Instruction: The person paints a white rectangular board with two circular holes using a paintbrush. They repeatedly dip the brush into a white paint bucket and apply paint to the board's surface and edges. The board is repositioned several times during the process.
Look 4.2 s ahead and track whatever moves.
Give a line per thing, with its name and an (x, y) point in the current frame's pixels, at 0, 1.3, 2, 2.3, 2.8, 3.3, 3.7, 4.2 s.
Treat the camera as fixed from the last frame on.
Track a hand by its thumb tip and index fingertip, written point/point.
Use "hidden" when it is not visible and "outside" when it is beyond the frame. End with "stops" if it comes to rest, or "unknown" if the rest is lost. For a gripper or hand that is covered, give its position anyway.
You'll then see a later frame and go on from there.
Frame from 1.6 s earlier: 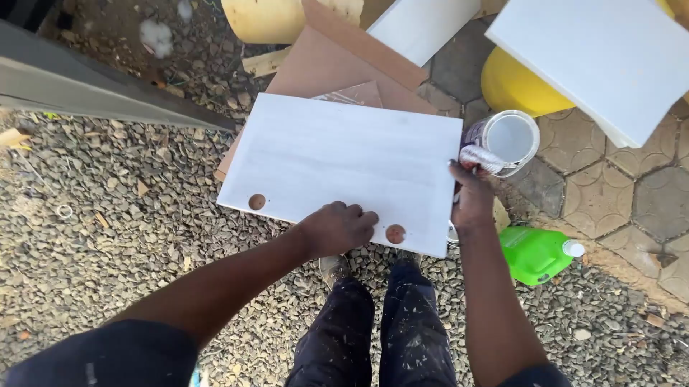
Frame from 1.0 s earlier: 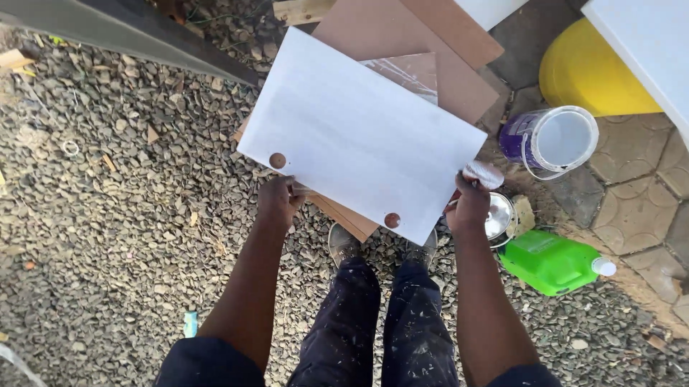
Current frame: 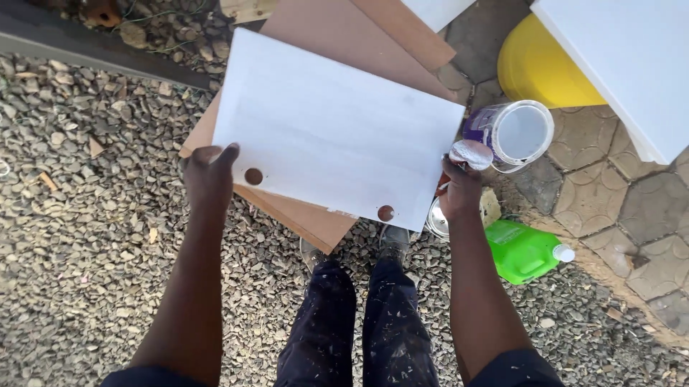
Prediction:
white board with two holes: (336, 129) (298, 135) stops
paintbrush with white pad: (468, 158) (524, 176) (539, 278) (529, 285) (532, 280) (539, 279) (530, 261) (517, 226)
open bucket of white paint: (514, 133) (505, 134) (507, 226) (502, 232) (501, 227) (507, 226) (487, 213) (461, 188)
purple paint can with metal lid: (438, 217) (438, 217) (438, 217) (442, 202) (434, 201) (439, 178) (434, 172) hidden
left hand: (240, 144)/(221, 149) (464, 234)/(456, 232) (423, 212)/(412, 214) (435, 227)/(425, 219) (427, 236)/(419, 221) (422, 213)/(414, 197) (426, 216)/(410, 204) (421, 230)/(408, 213)
right hand: (441, 157)/(448, 166) (498, 171)/(510, 174) (510, 274)/(511, 271) (499, 282)/(504, 271) (500, 277)/(505, 266) (508, 275)/(512, 265) (495, 261)/(496, 250) (498, 230)/(504, 231)

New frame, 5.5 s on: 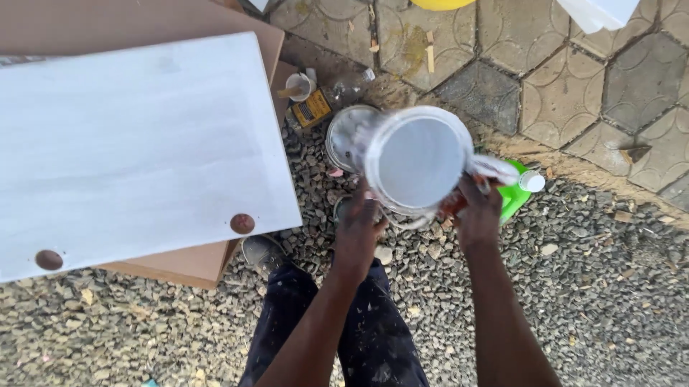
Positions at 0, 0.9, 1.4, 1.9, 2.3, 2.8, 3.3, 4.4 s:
paintbrush with white pad: (490, 172) (442, 145) (414, 170) (368, 141) (366, 135) (370, 150) (364, 162) (363, 136)
open bucket of white paint: (415, 159) (373, 149) stops
left hand: (374, 190)/(362, 168) (345, 181)/(325, 172) (357, 224)/(347, 211) (351, 217)/(344, 202) (349, 219)/(338, 201) (340, 197)/(332, 180) (328, 185)/(332, 171) (329, 200)/(327, 183)
right hand: (465, 177)/(464, 185) (430, 165)/(438, 158) (419, 174)/(410, 164) (369, 144)/(374, 127) (373, 132)/(374, 128) (381, 146)/(379, 146) (369, 150)/(365, 153) (369, 133)/(369, 125)

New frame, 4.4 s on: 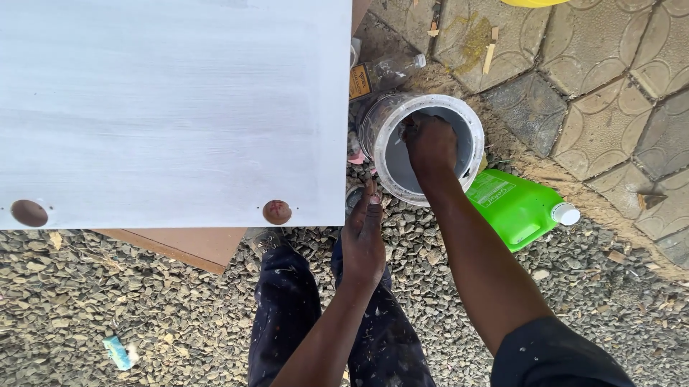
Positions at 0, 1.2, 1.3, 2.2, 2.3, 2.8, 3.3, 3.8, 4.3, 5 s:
white board with two holes: (159, 99) (159, 99) (159, 99) (159, 99) (159, 99) (159, 99) (143, 119) (152, 126) (158, 127) (154, 123)
paintbrush with white pad: (405, 129) (409, 158) (400, 159) (441, 194) (435, 184) (412, 157) (399, 162) (345, 218) (357, 160) outside
left hand: (371, 199)/(366, 178) (376, 196)/(372, 175) (378, 197)/(373, 176) (396, 238)/(400, 214) (381, 220)/(386, 217) (390, 179)/(394, 170) (339, 95)/(306, 20) (235, 58)/(216, 119) (246, 76)/(221, 123) (251, 72)/(219, 125)
right hand: (413, 128)/(413, 118) (420, 156)/(416, 150) (406, 162)/(402, 148) (450, 198)/(441, 169) (441, 190)/(442, 162) (431, 156)/(417, 145) (414, 176)/(401, 135) (348, 223)/(349, 211) (365, 163)/(368, 153) outside

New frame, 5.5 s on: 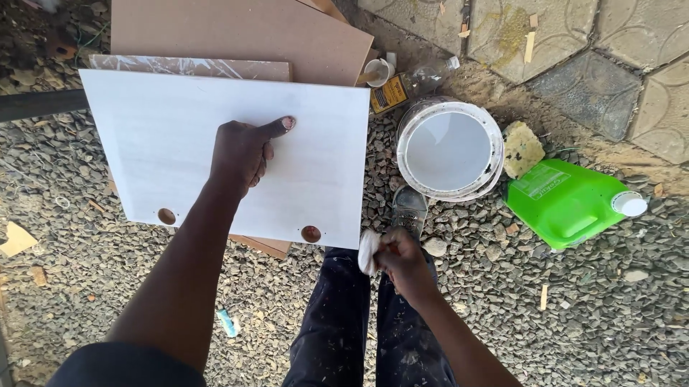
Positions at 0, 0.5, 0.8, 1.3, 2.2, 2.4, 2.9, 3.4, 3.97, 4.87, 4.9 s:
white board with two holes: (231, 159) (230, 156) (231, 157) (222, 151) (220, 150) (219, 150) (227, 152) stops
paintbrush with white pad: (369, 253) (404, 28) (377, 161) (355, 103) (360, 73) (392, 69) (382, 99) (388, 168) (374, 174) (383, 40) (379, 36)
right hand: (381, 258)/(383, 248) (415, 35)/(411, 19) (389, 160)/(387, 153) (352, 111)/(352, 97) (369, 62)/(354, 60) (404, 52)/(381, 58) (400, 103)/(397, 97) (404, 173)/(393, 170) (375, 171)/(354, 156) (392, 38)/(387, 51) (390, 24)/(390, 36)

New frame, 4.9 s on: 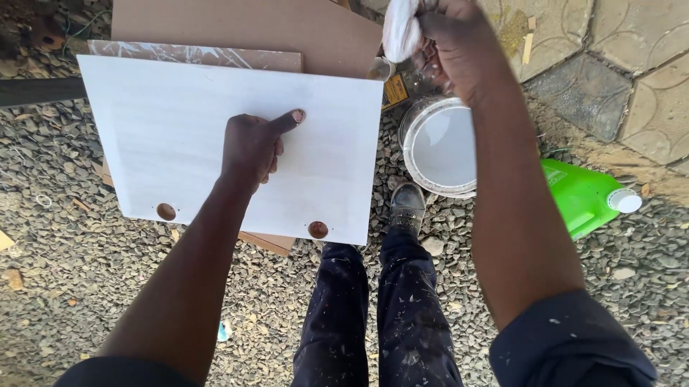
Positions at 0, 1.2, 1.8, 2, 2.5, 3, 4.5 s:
white board with two holes: (237, 151) (228, 153) (231, 158) (237, 159) (231, 185) (268, 156) (256, 154)
paintbrush with white pad: (402, 29) (379, 269) (369, 240) (350, 241) (363, 210) (368, 143) (430, 149)
left hand: (304, 113)/(276, 152) (293, 115)/(288, 153) (173, 138)/(100, 149) (162, 147)/(105, 156) (139, 224)/(166, 254) (295, 274)/(328, 256) (355, 169)/(357, 161)
right hand: (413, 18)/(412, 29) (387, 268)/(382, 268) (371, 244)/(354, 227) (358, 247)/(339, 220) (366, 209)/(356, 195) (376, 149)/(372, 133) (438, 150)/(436, 144)

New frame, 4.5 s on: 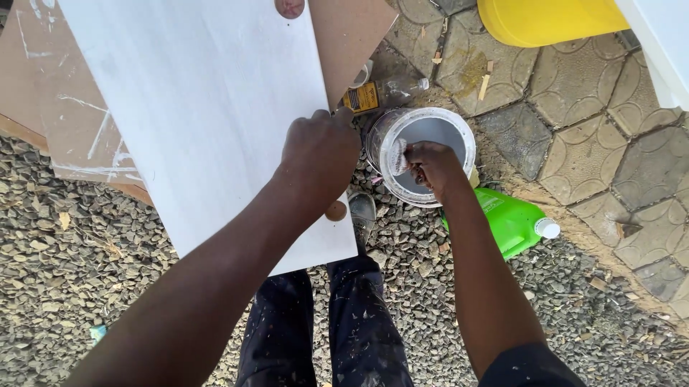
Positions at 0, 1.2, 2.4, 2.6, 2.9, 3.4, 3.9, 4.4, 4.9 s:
white board with two holes: (221, 118) (247, 132) (272, 156) (270, 158) (272, 157) (278, 157) (275, 161) (265, 167) (275, 174)
paintbrush with white pad: (401, 157) (398, 169) (402, 109) (359, 181) (374, 143) (347, 224) (398, 56) (379, 191) (311, 297)
left hand: (337, 158)/(340, 149) (344, 206)/(353, 202) (326, 102)/(296, 144) (320, 113)/(291, 148) (323, 123)/(290, 152) (323, 101)/(293, 148) (315, 112)/(288, 154) (309, 145)/(285, 164) (331, 150)/(294, 158)
right hand: (410, 159)/(406, 154) (411, 162)/(405, 162) (411, 121)/(420, 106) (376, 184)/(368, 181) (388, 147)/(385, 147) (356, 220)/(353, 224) (403, 59)/(402, 53) (396, 188)/(394, 199) (318, 299)/(320, 293)

